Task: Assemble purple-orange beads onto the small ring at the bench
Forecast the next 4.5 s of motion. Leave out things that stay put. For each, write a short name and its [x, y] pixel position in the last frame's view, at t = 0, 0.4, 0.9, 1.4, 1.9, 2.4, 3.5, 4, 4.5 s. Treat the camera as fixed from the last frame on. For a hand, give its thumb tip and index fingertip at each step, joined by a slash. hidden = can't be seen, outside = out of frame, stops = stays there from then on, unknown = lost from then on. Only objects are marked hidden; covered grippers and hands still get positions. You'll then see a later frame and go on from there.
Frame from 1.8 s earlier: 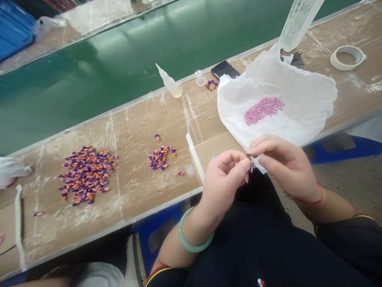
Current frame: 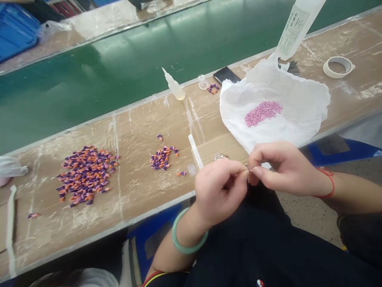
purple-orange cone bead: [218, 172] [206, 173] [206, 175] [202, 174] [200, 178] [202, 179] [181, 176] stops
left hand: [244, 173]/[245, 180] [208, 176]/[206, 175] [207, 178]/[207, 178] [205, 178]/[202, 176] [200, 186]/[196, 182] [203, 187]/[200, 183] [175, 181]/[173, 174] [165, 168]/[167, 173] [164, 168]/[165, 170]
right hand: [253, 170]/[258, 179] [232, 154]/[239, 158] [229, 154]/[233, 156] [219, 157]/[227, 161] [209, 175]/[213, 181] [209, 180]/[213, 185] [239, 145]/[236, 142] [273, 117]/[270, 122] [269, 123]/[268, 125]

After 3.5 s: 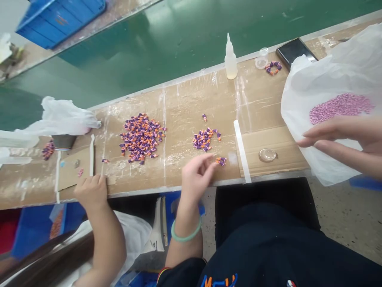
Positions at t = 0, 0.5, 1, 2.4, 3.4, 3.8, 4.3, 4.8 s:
purple-orange cone bead: hidden hidden [209, 148] [318, 160] [307, 173] [271, 172] [244, 171] [240, 172]
left hand: [214, 162]/[213, 155] [206, 147]/[207, 152] [205, 148]/[207, 149] [315, 161]/[312, 165] [307, 187]/[302, 194] [292, 176]/[311, 183] [243, 171]/[243, 169] [241, 176]/[241, 173]
right hand: [316, 144]/[306, 139] [374, 117]/[361, 122] [348, 123]/[344, 126] [326, 155]/[323, 167] [312, 183]/[326, 193] [320, 183]/[327, 193] [281, 154]/[287, 159] [283, 148]/[284, 156]

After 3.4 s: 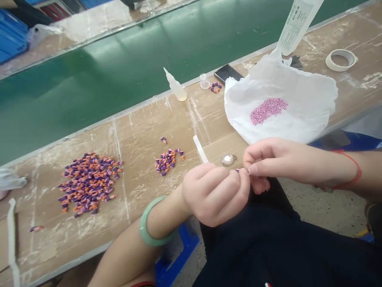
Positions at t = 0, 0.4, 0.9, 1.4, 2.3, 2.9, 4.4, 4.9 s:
purple-orange cone bead: [238, 171] [221, 177] [206, 183] [204, 185] [206, 188] [213, 188] [172, 188] [172, 188]
tiny pink bead: [248, 171] [247, 171] hidden hidden [213, 184] [217, 186] hidden hidden
left hand: [243, 181]/[244, 189] [234, 176]/[243, 178] [204, 183]/[206, 181] [204, 189]/[204, 186] [208, 198]/[198, 194] [215, 197]/[210, 192] [162, 176]/[166, 176] [162, 177]/[168, 170]
right hand: [244, 178]/[254, 182] [252, 175]/[257, 181] [236, 157]/[241, 160] [237, 152]/[239, 158] [212, 185]/[223, 192] [221, 187]/[227, 196] unknown

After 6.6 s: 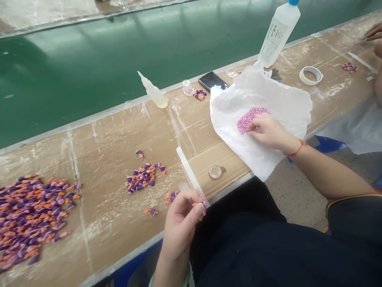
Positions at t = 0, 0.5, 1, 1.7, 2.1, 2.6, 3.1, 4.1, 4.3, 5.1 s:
purple-orange cone bead: [203, 204] [205, 205] [219, 203] [218, 203] [243, 175] [243, 179] [245, 180] [207, 189] [202, 196] [198, 194]
left hand: [201, 204]/[200, 207] [202, 206]/[201, 209] [216, 204]/[215, 206] [214, 204]/[214, 209] [243, 173]/[247, 174] [243, 176]/[246, 184] [243, 180]/[246, 189] [205, 191]/[206, 193] [201, 200]/[201, 199] [198, 200]/[197, 197]
right hand: [250, 132]/[251, 135] [249, 131]/[250, 135] [251, 132]/[252, 136] [250, 133]/[250, 138] [252, 166]/[255, 175] [250, 173]/[252, 181] [253, 178]/[257, 185] [226, 177]/[238, 180] [224, 170]/[233, 171] [217, 172]/[225, 173]

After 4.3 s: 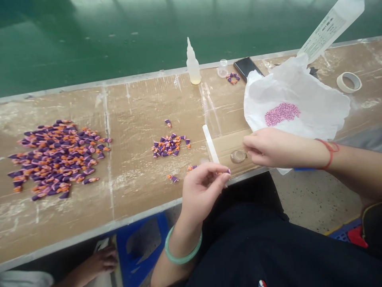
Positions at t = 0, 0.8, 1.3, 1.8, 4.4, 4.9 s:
purple-orange cone bead: [229, 171] [224, 169] [242, 179] [260, 183] [158, 173] [158, 173]
purple-orange cone bead: hidden hidden hidden hidden [150, 151] [154, 162]
tiny pink bead: hidden hidden [252, 174] [264, 181] hidden hidden
left hand: [230, 173]/[228, 173] [228, 173]/[224, 171] [242, 190]/[237, 182] [259, 193]/[255, 186] [151, 155]/[150, 153] [158, 164]/[149, 164]
right hand: [250, 154]/[261, 155] [245, 153]/[255, 154] [255, 174]/[260, 185] [270, 183]/[267, 193] [296, 121]/[291, 123] [285, 120]/[282, 124]

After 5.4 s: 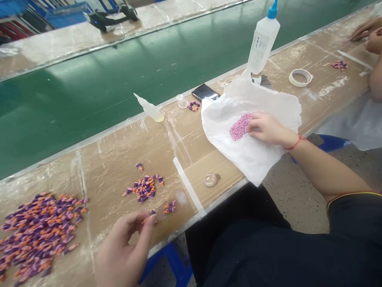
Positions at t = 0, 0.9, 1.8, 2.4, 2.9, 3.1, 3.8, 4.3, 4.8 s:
purple-orange cone bead: [152, 214] [195, 210] [232, 186] [228, 204] [199, 204] [199, 206] [191, 211] [194, 221] [195, 222]
tiny pink bead: hidden [249, 136] [240, 168] [232, 199] [221, 201] [217, 201] [201, 204] [202, 215] [201, 218]
left hand: [153, 218]/[148, 218] [192, 212]/[192, 211] [234, 186]/[232, 190] [230, 203]/[225, 207] [199, 207]/[199, 204] [200, 209]/[201, 205] [195, 219]/[190, 213] [199, 230]/[191, 223] [199, 231]/[190, 227]
right hand: [250, 132]/[251, 135] [250, 136]/[251, 135] [237, 174]/[232, 178] [236, 198]/[241, 204] [220, 177]/[227, 179] [216, 177]/[224, 178] [199, 205]/[213, 207] [204, 216]/[210, 222] [204, 219]/[211, 228]

